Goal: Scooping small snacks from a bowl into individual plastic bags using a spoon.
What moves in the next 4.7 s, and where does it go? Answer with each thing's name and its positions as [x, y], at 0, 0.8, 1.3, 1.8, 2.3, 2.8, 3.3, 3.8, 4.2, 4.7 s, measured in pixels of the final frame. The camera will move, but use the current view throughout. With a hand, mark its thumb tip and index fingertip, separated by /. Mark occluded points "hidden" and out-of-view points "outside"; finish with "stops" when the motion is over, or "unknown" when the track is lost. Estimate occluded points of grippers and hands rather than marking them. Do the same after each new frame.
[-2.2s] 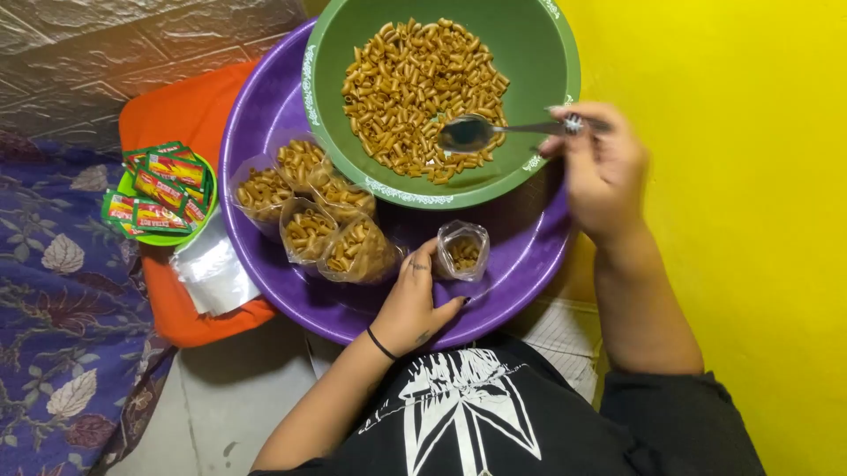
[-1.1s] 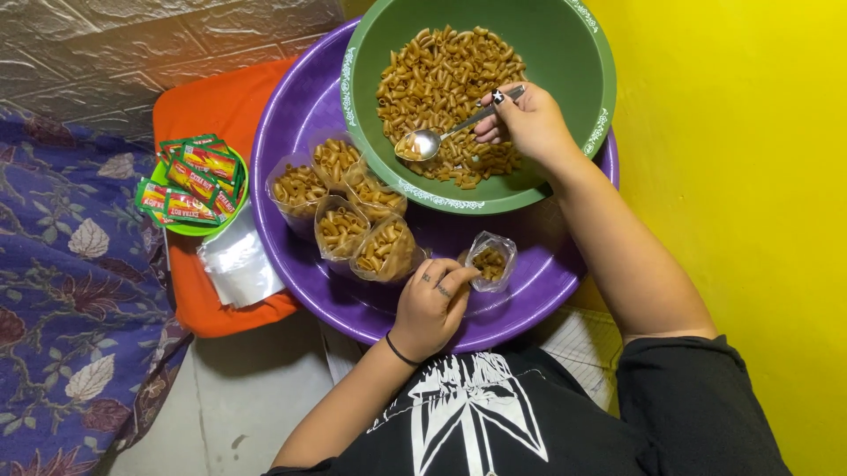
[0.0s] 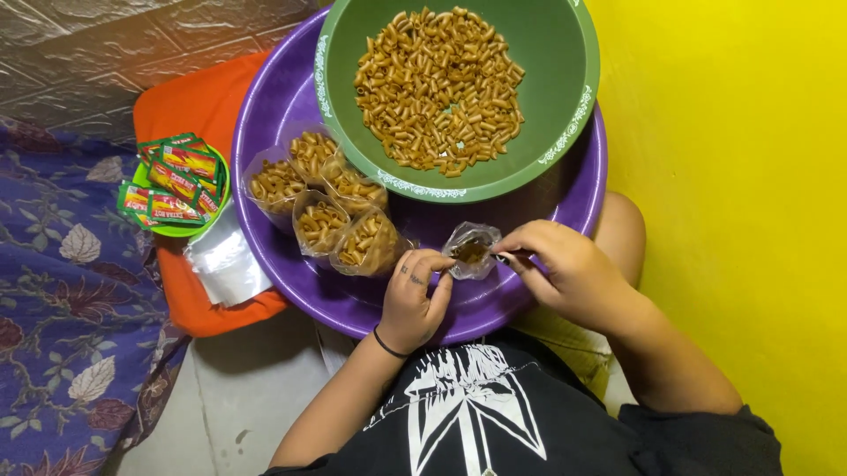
metal spoon: [495, 251] [510, 48] [469, 65] [443, 23] [465, 55] [514, 51] [475, 86] [528, 124] [549, 202] [516, 244]
left hand: [446, 271]/[454, 263] [449, 285]/[453, 269] [450, 286]/[457, 271] [453, 286]/[458, 271] [453, 283]/[458, 269] [454, 283]/[460, 269] [455, 283]/[460, 268] [451, 280]/[454, 266] [450, 280]/[456, 260] [478, 292]/[431, 215]
right hand: [509, 254]/[504, 247] [553, 46]/[539, 26] [497, 43]/[483, 45] outside [490, 9]/[491, 14] [536, 11]/[537, 24] [503, 48]/[495, 59] [572, 80]/[563, 85] [608, 213]/[589, 204] [533, 245]/[527, 251]

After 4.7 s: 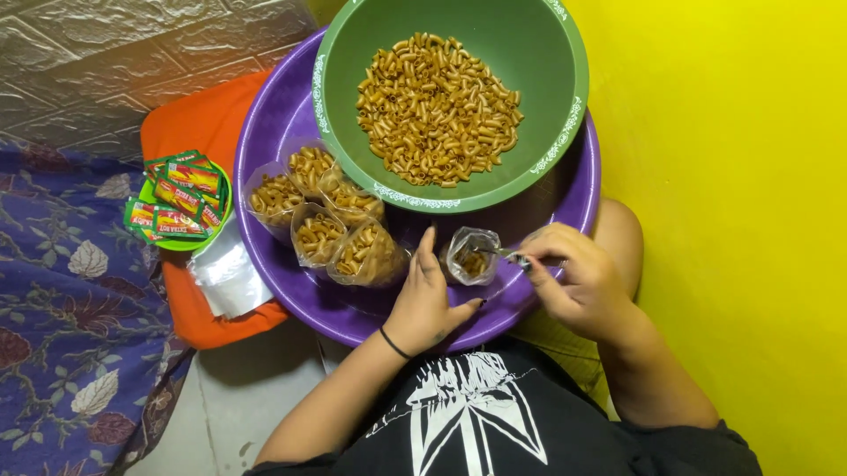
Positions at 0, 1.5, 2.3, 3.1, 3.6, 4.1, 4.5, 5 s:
metal spoon: [510, 254] [532, 160] [506, 256] [486, 270] [491, 274] [471, 127] [452, 137] [510, 145]
small clear plastic snack bag: [471, 258] [480, 274] [473, 264] [470, 276] [475, 274] stops
left hand: [475, 303]/[428, 228] [470, 285]/[458, 260] [443, 272]/[440, 244] [459, 294]/[445, 240] [463, 299]/[443, 241] [471, 306]/[451, 250] [471, 301]/[457, 252] [470, 298]/[452, 247]
right hand: [525, 255]/[520, 261] [590, 130]/[579, 133] [546, 277]/[529, 259] [509, 286]/[502, 277] [512, 288]/[503, 279] [508, 123]/[496, 118] [481, 109]/[471, 112] [562, 100]/[545, 111]

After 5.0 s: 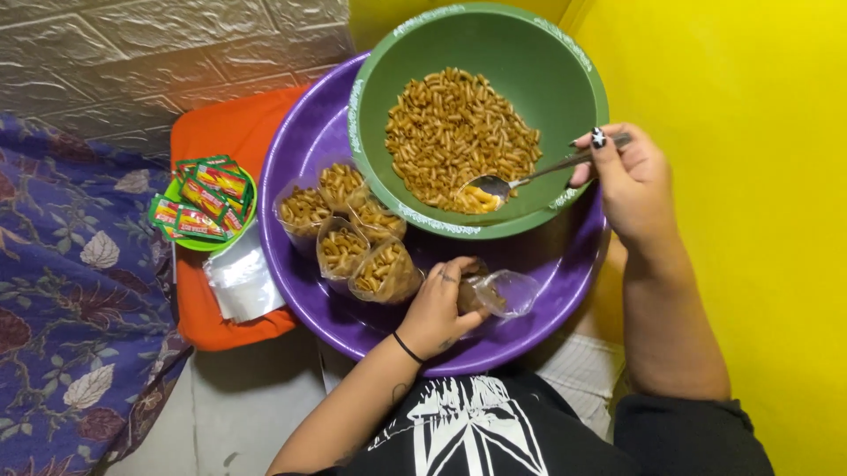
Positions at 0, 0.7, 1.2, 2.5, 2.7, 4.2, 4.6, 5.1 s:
metal spoon: [543, 172] [537, 267] [526, 290] [529, 270] [517, 287] [515, 293] [514, 147] [487, 149]
right hand: [598, 135]/[580, 144] [571, 270]/[554, 262] [543, 292]/[525, 289] [550, 280]/[540, 276] [528, 291]/[522, 287] [526, 293]/[522, 295] [565, 137]/[544, 138] [519, 126]/[511, 128]

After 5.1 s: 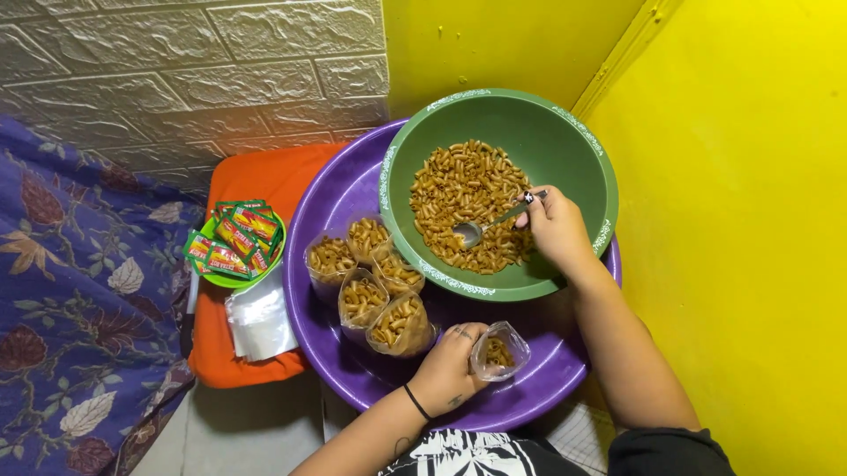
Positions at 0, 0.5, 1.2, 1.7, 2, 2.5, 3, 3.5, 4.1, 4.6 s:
metal spoon: [500, 217] [544, 238] [509, 347] [512, 345] [518, 354] [517, 355] [516, 355] [517, 222] [508, 233] [564, 311]
small clear plastic snack bag: [498, 352] [491, 351] [491, 356] [484, 341] [493, 347] stops
left hand: [495, 372]/[490, 335] [498, 375]/[487, 335] [496, 373]/[487, 339] [477, 366]/[483, 336] [478, 378]/[479, 327] [482, 376]/[485, 326] [497, 375]/[481, 327] [494, 375]/[482, 331] [491, 368]/[484, 328] [494, 368]/[486, 332]
right hand: [530, 200]/[523, 201] [586, 213]/[577, 211] [542, 363]/[517, 342] [536, 377]/[523, 359] [539, 374]/[527, 358] [538, 376]/[526, 360] [536, 377]/[526, 358] [549, 228]/[538, 213] [553, 215]/[540, 210] [617, 303]/[601, 290]

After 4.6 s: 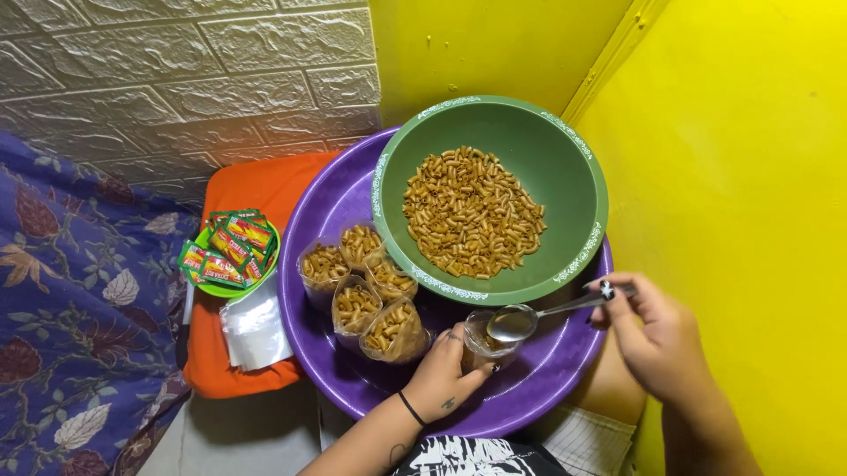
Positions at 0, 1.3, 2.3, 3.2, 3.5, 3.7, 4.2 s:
metal spoon: [556, 309] [506, 358] [530, 224] [533, 241] [545, 278] [517, 313] [501, 351]
small clear plastic snack bag: [488, 342] [490, 343] [500, 355] [482, 343] [486, 343] stops
left hand: [487, 369]/[479, 332] [477, 371]/[483, 332] [494, 390]/[481, 325] [482, 378]/[480, 339] [486, 374]/[480, 340] [490, 374]/[485, 346] [483, 395]/[466, 325]
right hand: [608, 301]/[592, 288] [531, 379]/[513, 361] [568, 228]/[556, 212] [586, 215]/[564, 217] [591, 253]/[565, 252] [546, 322]/[525, 310] [522, 376]/[502, 360]

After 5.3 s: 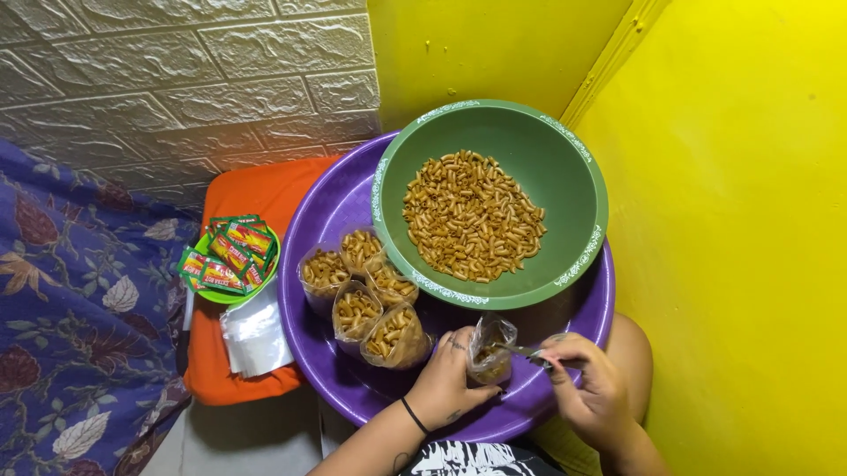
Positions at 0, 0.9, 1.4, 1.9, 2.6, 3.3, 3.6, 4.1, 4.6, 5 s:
metal spoon: [524, 350] [529, 351] [524, 358] [525, 354] [531, 348] [532, 346] [553, 331] [494, 234] [493, 223] [524, 230]
left hand: [492, 391]/[481, 330] [485, 388]/[487, 332] [489, 397]/[481, 334] [479, 383]/[491, 336] [478, 385]/[486, 325] [483, 389]/[492, 330] [496, 397]/[496, 327] [495, 387]/[488, 332] [494, 389]/[496, 335] [495, 385]/[497, 338]
right hand: [544, 367]/[544, 356] [551, 367]/[555, 360] [542, 373]/[540, 366] [541, 368]/[540, 360] [549, 358]/[546, 354] [553, 358]/[551, 352] [582, 346]/[581, 335] [526, 211]/[519, 209] [518, 205]/[508, 206] [562, 202]/[550, 203]

